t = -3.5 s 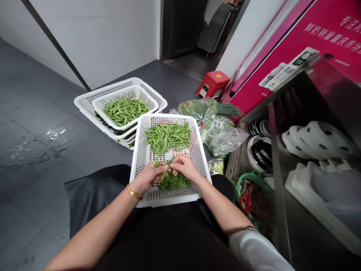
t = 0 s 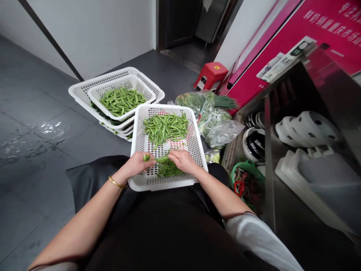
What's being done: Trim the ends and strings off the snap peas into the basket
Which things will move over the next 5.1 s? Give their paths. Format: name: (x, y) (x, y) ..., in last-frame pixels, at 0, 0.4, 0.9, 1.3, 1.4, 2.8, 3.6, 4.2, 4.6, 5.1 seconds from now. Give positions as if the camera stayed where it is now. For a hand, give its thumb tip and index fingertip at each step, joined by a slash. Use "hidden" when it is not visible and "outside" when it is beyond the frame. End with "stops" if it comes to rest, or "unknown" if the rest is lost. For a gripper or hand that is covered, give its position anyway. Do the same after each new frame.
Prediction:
handful of snap peas: (147, 157) (158, 166) (144, 162) (149, 158) (150, 157) (150, 181) (139, 158) (130, 154) (133, 157) (148, 156)
green snap pea pod: (162, 159) (164, 168) hidden hidden hidden hidden hidden hidden hidden hidden
green snap pea pod: hidden hidden hidden (170, 148) (166, 152) (162, 170) (159, 159) (140, 151) hidden hidden
left hand: (158, 163)/(155, 165) (166, 161)/(165, 167) (151, 150)/(149, 156) (160, 153)/(161, 153) (162, 153)/(161, 153) (157, 176)/(158, 175) (154, 158)/(154, 157) (141, 147)/(140, 148) (142, 150)/(141, 154) (161, 153)/(160, 154)
right hand: (168, 156)/(171, 162) (162, 159)/(164, 162) (179, 142)/(178, 139) (171, 152)/(174, 152) (168, 156)/(171, 156) (161, 173)/(167, 179) (167, 163)/(172, 169) (168, 158)/(169, 162) (163, 141)/(167, 143) (163, 167)/(167, 167)

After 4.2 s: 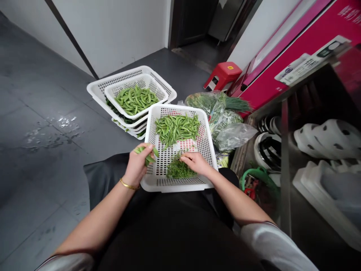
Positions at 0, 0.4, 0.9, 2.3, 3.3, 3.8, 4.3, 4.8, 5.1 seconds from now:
handful of snap peas: (145, 154) (148, 158) (161, 157) (162, 166) (148, 157) (154, 162) (168, 155) (167, 158) (168, 160)
green snap pea pod: hidden hidden hidden hidden hidden hidden (175, 159) (174, 164) (175, 168)
left hand: (156, 147)/(155, 149) (157, 151)/(155, 155) (174, 154)/(172, 155) (173, 162)/(172, 160) (155, 147)/(154, 149) (164, 158)/(162, 156) (181, 157)/(176, 157) (178, 160)/(179, 149) (180, 160)/(183, 145)
right hand: (181, 160)/(181, 164) (173, 141)/(177, 143) (175, 168)/(179, 169) (185, 152)/(185, 160) (177, 139)/(180, 143) (183, 153)/(186, 154) (177, 161)/(180, 159) (181, 159)/(179, 158) (180, 159)/(180, 160)

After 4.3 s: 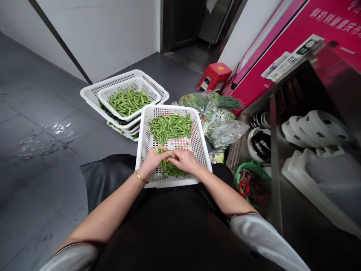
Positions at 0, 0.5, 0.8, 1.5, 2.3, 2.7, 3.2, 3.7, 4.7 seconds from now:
handful of snap peas: (160, 152) (160, 155) (161, 156) (150, 151) (148, 154) (138, 143) (116, 107) hidden hidden
green snap pea pod: (168, 155) (167, 160) (168, 164) (166, 152) hidden hidden hidden hidden hidden
pile of pea ends and strings: (173, 169) (173, 169) (173, 169) (173, 169) (173, 169) (173, 161) (170, 166) (174, 162) (174, 162)
left hand: (172, 152)/(169, 153) (170, 155)/(171, 145) (171, 155)/(174, 141) (162, 150)/(163, 144) (157, 146)/(155, 143) (146, 135)/(142, 135) (122, 100)/(119, 101) (124, 90)/(123, 92) (166, 150)/(164, 152)
right hand: (170, 157)/(173, 156) (173, 155)/(171, 155) (172, 155)/(172, 156) (172, 154)/(173, 158) (168, 155)/(167, 150) (173, 166)/(172, 164) (171, 169)/(170, 168) (172, 142)/(170, 142) (172, 157)/(171, 159)

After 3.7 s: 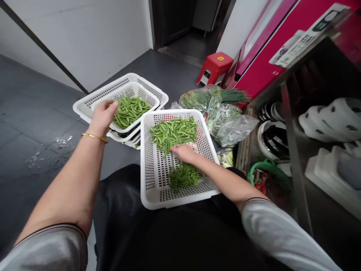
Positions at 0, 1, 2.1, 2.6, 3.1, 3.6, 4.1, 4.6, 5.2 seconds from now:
handful of snap peas: hidden hidden hidden hidden (161, 172) (167, 181) (163, 196) (160, 190) (157, 183)
green snap pea pod: hidden (173, 172) (172, 183) hidden hidden hidden hidden hidden hidden
green snap pea pod: hidden hidden hidden (172, 148) (172, 171) (175, 192) (169, 199) (160, 226) (167, 195)
left hand: (118, 103)/(116, 104) (172, 166)/(170, 168) (177, 182)/(180, 186) (155, 165)/(154, 174) (173, 170)/(168, 178) (177, 181)/(173, 187) (175, 187)/(177, 195) (178, 211)/(177, 221) (164, 180)/(170, 186)
right hand: (178, 151)/(175, 150) (179, 174)/(178, 174) (182, 174)/(179, 181) (179, 152)/(177, 149) (173, 177)/(176, 174) (176, 200)/(179, 201) (182, 184)/(179, 176) (180, 200)/(186, 203) (174, 181)/(176, 189)

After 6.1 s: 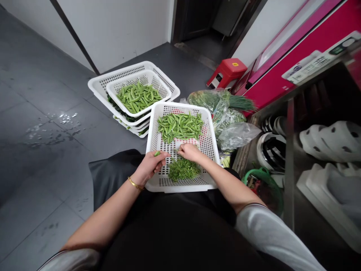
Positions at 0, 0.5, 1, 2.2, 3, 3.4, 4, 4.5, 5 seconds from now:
handful of snap peas: (157, 154) (170, 163) (171, 168) (172, 171) (155, 156) (163, 158) (168, 167) (173, 180) (143, 154)
green snap pea pod: (178, 150) (177, 174) (174, 181) (175, 184) hidden hidden hidden hidden hidden
green snap pea pod: hidden hidden hidden hidden hidden (181, 147) (175, 176) (178, 180) hidden
left hand: (169, 154)/(169, 156) (181, 166)/(178, 166) (182, 174)/(179, 176) (184, 178)/(183, 182) (162, 153)/(161, 154) (174, 158)/(175, 160) (178, 174)/(182, 171) (183, 188)/(183, 188) (144, 142)/(147, 144)
right hand: (178, 153)/(181, 153) (180, 177)/(182, 178) (182, 174)/(181, 172) (183, 177)/(185, 181) (174, 141)/(175, 141) (183, 148)/(183, 150) (200, 155)/(199, 158) (179, 177)/(185, 181) (180, 170)/(181, 168)

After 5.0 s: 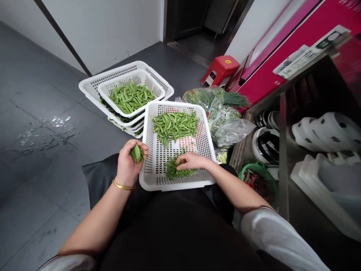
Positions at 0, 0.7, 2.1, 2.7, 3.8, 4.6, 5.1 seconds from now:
handful of snap peas: (136, 154) (158, 156) (166, 170) (137, 156) (154, 160) (158, 171) (161, 169)
green snap pea pod: hidden (172, 160) (166, 180) hidden hidden hidden hidden
green snap pea pod: hidden hidden hidden hidden (168, 165) (160, 179) (164, 178)
left hand: (136, 142)/(140, 144) (171, 156)/(167, 157) (178, 174)/(175, 175) (140, 145)/(142, 148) (167, 156)/(161, 159) (170, 171)/(169, 168) (175, 170)/(173, 172)
right hand: (176, 168)/(177, 166) (172, 163)/(174, 159) (179, 173)/(179, 172) (178, 169)/(178, 166) (174, 173)/(176, 174) (191, 156)/(190, 152) (175, 164)/(176, 171)

